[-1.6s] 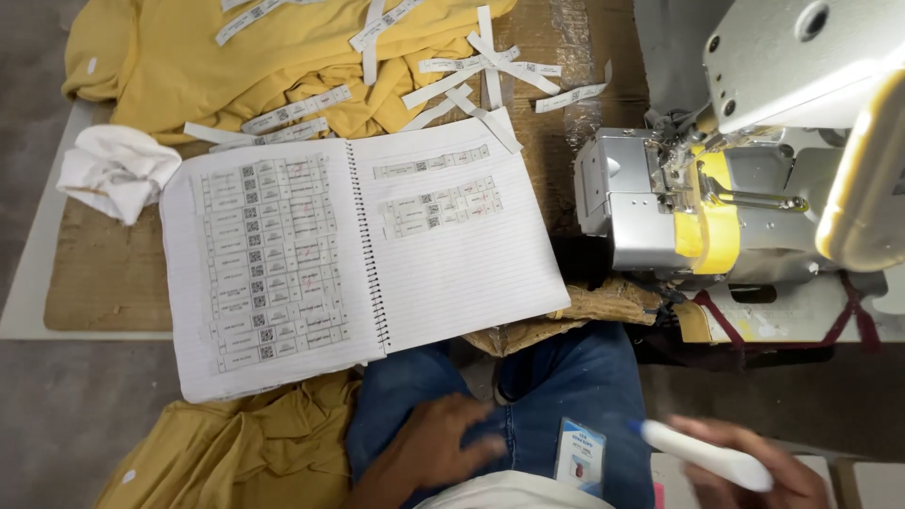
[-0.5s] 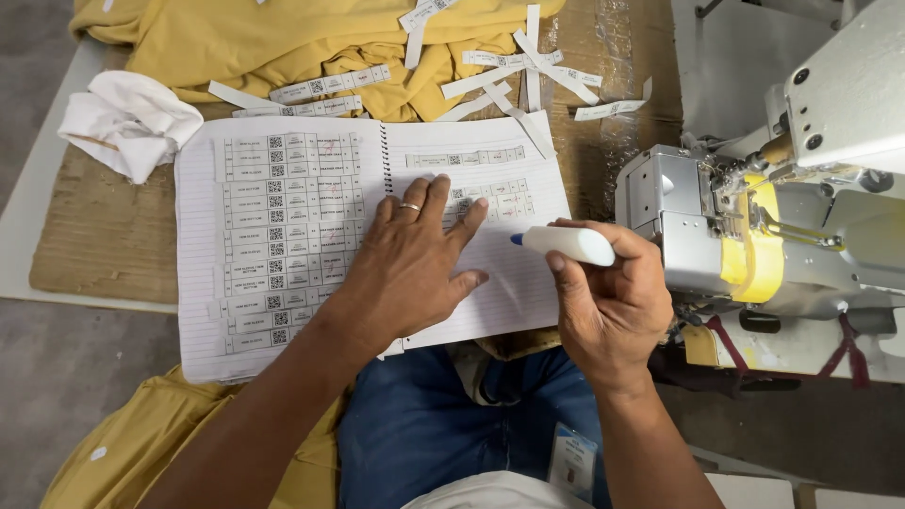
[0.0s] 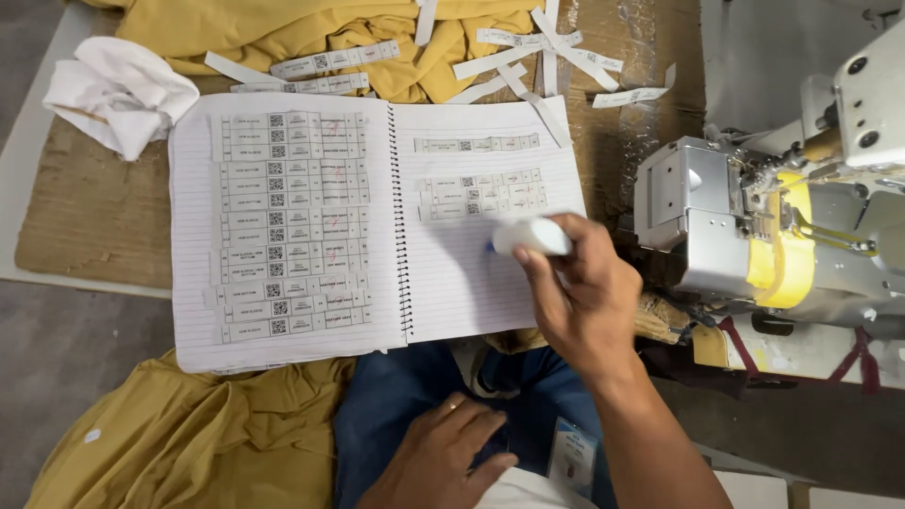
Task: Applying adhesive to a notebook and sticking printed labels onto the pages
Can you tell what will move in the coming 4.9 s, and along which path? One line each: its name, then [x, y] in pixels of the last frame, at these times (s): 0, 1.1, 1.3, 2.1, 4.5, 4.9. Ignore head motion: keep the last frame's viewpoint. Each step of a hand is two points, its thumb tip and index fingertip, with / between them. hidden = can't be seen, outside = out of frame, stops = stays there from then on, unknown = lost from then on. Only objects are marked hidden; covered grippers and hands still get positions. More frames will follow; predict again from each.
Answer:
white glue bottle with blue tip: [530, 238] [616, 284] [550, 229] [514, 288] hidden hidden
left hand: [512, 457]/[502, 412] [464, 422]/[458, 402] [461, 421]/[456, 405] [460, 422]/[457, 401] outside outside
right hand: [525, 255]/[552, 235] [599, 285]/[627, 274] [545, 244]/[579, 218] [505, 298]/[540, 263] [590, 407]/[577, 414] [556, 404]/[554, 412]

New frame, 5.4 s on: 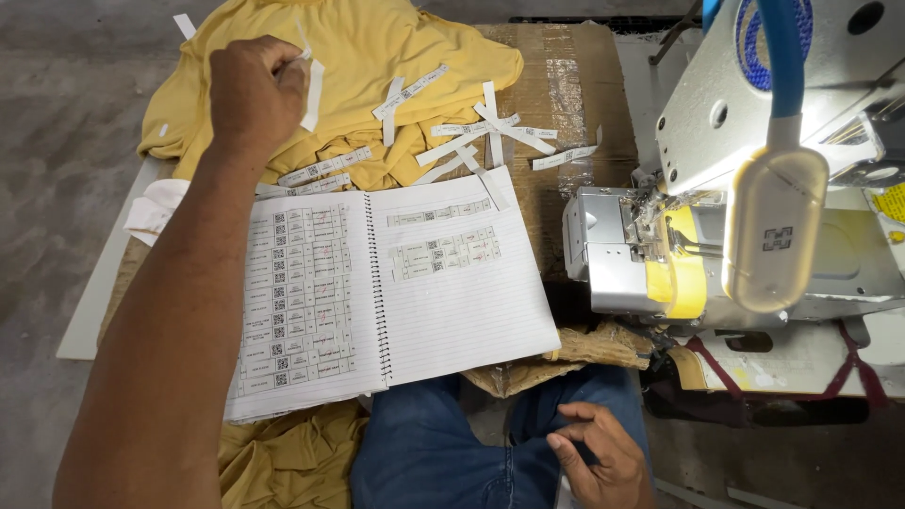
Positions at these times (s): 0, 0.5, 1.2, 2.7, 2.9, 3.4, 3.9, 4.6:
printed QR label strip: [304, 57] [331, 56] [460, 258] [497, 425] [495, 424] [492, 423] [490, 424] [469, 408]
left hand: [304, 63]/[304, 55] [333, 58]/[322, 27] [444, 293]/[459, 279] [469, 428]/[472, 430] [466, 427]/[470, 429] [458, 424]/[460, 426] [453, 424]/[456, 429] [416, 411]/[422, 418]
right hand: [553, 435]/[557, 440] [545, 442]/[547, 440] [540, 449]/[538, 433] [552, 418]/[554, 407] [552, 420]/[554, 411] [552, 420]/[556, 410] [554, 424]/[558, 413] [534, 406]/[539, 396]

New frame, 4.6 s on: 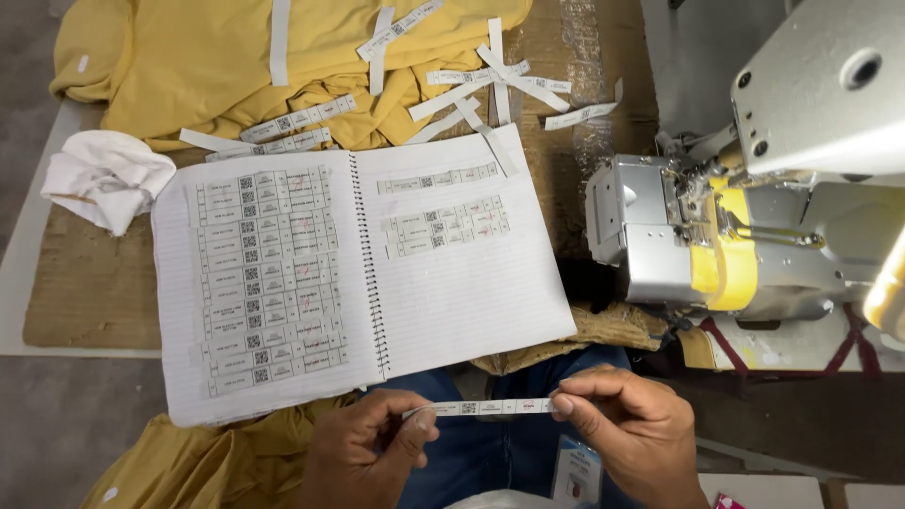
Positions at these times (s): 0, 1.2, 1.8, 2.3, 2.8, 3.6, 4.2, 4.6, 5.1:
printed QR label strip: [484, 407] [427, 193] [430, 185] [430, 184] [430, 184] [461, 178] stops
left hand: [426, 413]/[430, 417] [385, 216]/[378, 227] [391, 197]/[377, 199] [388, 193]/[377, 199] [385, 190]/[366, 176] [440, 192]/[456, 183] [474, 225]/[480, 185] [479, 234]/[483, 186] [483, 235]/[486, 186]
right hand: [555, 403]/[561, 392] [495, 198]/[495, 192] [490, 180]/[490, 173] [490, 177]/[490, 173] [490, 178]/[490, 173] [473, 451]/[473, 437] [491, 404]/[491, 405] stops

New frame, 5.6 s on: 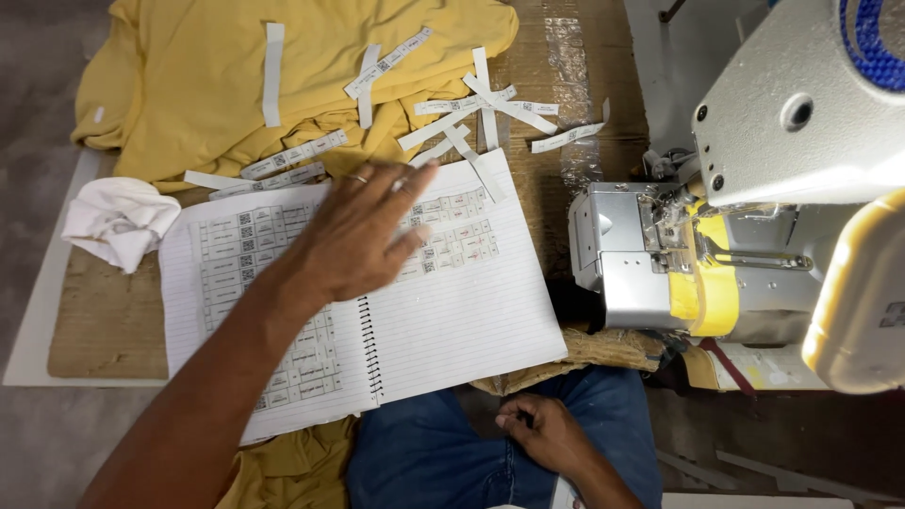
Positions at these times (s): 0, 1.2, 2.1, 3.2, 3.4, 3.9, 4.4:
left hand: [426, 235]/[432, 165] [370, 253]/[384, 208] [456, 286]/[452, 198] [433, 232]/[442, 187] [457, 247]/[460, 184] [468, 252]/[470, 187] [431, 209]/[446, 181]
right hand: [500, 417]/[498, 421] [501, 417]/[500, 423] [501, 418]/[504, 427] [500, 418]/[502, 427] [498, 419]/[500, 427] [499, 418]/[501, 428] [501, 443]/[499, 438]

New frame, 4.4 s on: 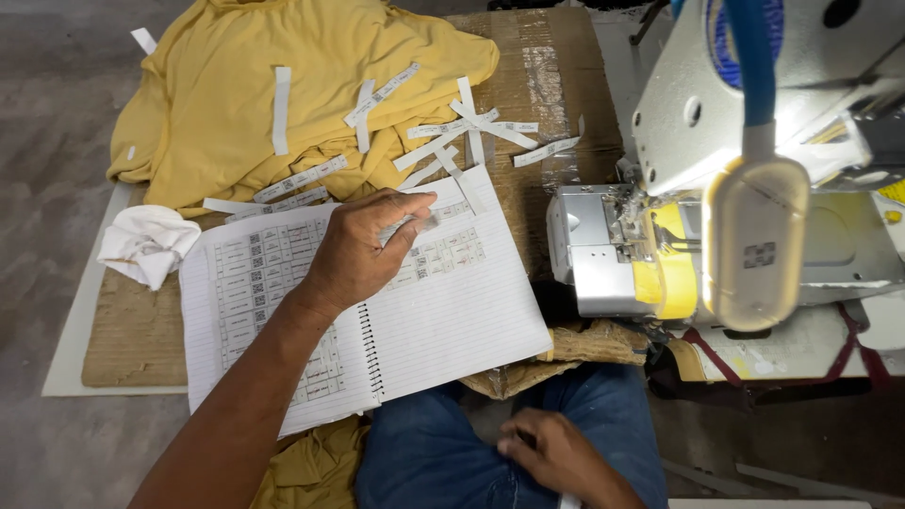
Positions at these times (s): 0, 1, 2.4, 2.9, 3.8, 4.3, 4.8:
printed QR label strip: [413, 222] [432, 228] [347, 204] [338, 209] [328, 283] [433, 332] [419, 336]
white label strip, blank side up: [462, 184] [491, 168] [478, 244] stops
left hand: [422, 222]/[433, 196] [433, 238]/[442, 214] [346, 207]/[343, 195] [336, 215]/[330, 202] [355, 267]/[356, 263] [420, 324]/[423, 311] [407, 354]/[405, 315]
right hand: [500, 446]/[499, 442] [496, 214]/[500, 180] [487, 335]/[494, 305] [430, 290]/[425, 251] [436, 304]/[450, 273] [466, 317]/[454, 331] [436, 353]/[450, 361]

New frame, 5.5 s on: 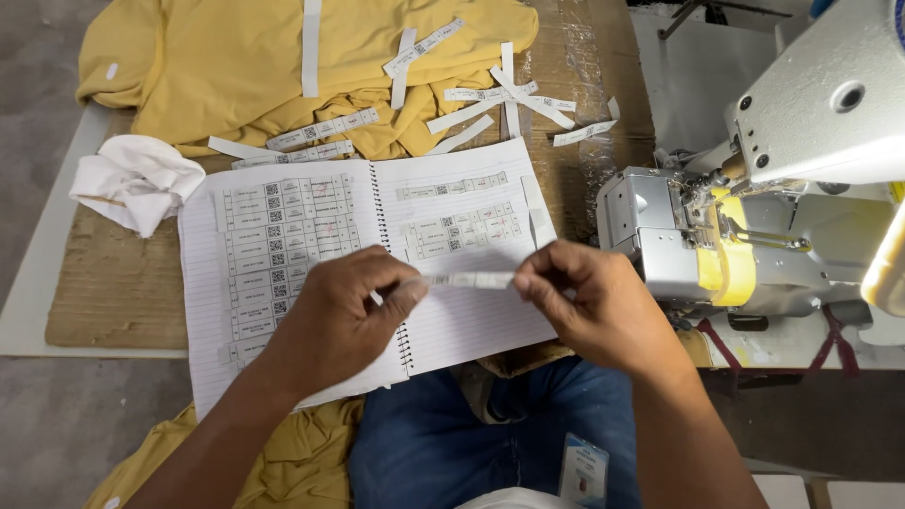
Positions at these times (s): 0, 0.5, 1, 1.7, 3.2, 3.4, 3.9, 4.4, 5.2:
printed QR label strip: [464, 280] [455, 188] [460, 199] stops
left hand: [426, 291]/[418, 306] [417, 205]/[409, 203] [416, 208]/[410, 217] [407, 206]/[401, 216] [402, 198]/[395, 204] [403, 198]/[396, 205] [400, 197]/[393, 205] [410, 201]/[389, 206] [434, 207]/[423, 192]
right hand: [517, 283]/[519, 289] [504, 192]/[502, 187] [508, 189]/[502, 186] [506, 191]/[503, 188] [521, 181]/[516, 175] [516, 183]/[519, 175] [528, 176]/[525, 172] [527, 171]/[522, 171] [515, 188]/[514, 177]

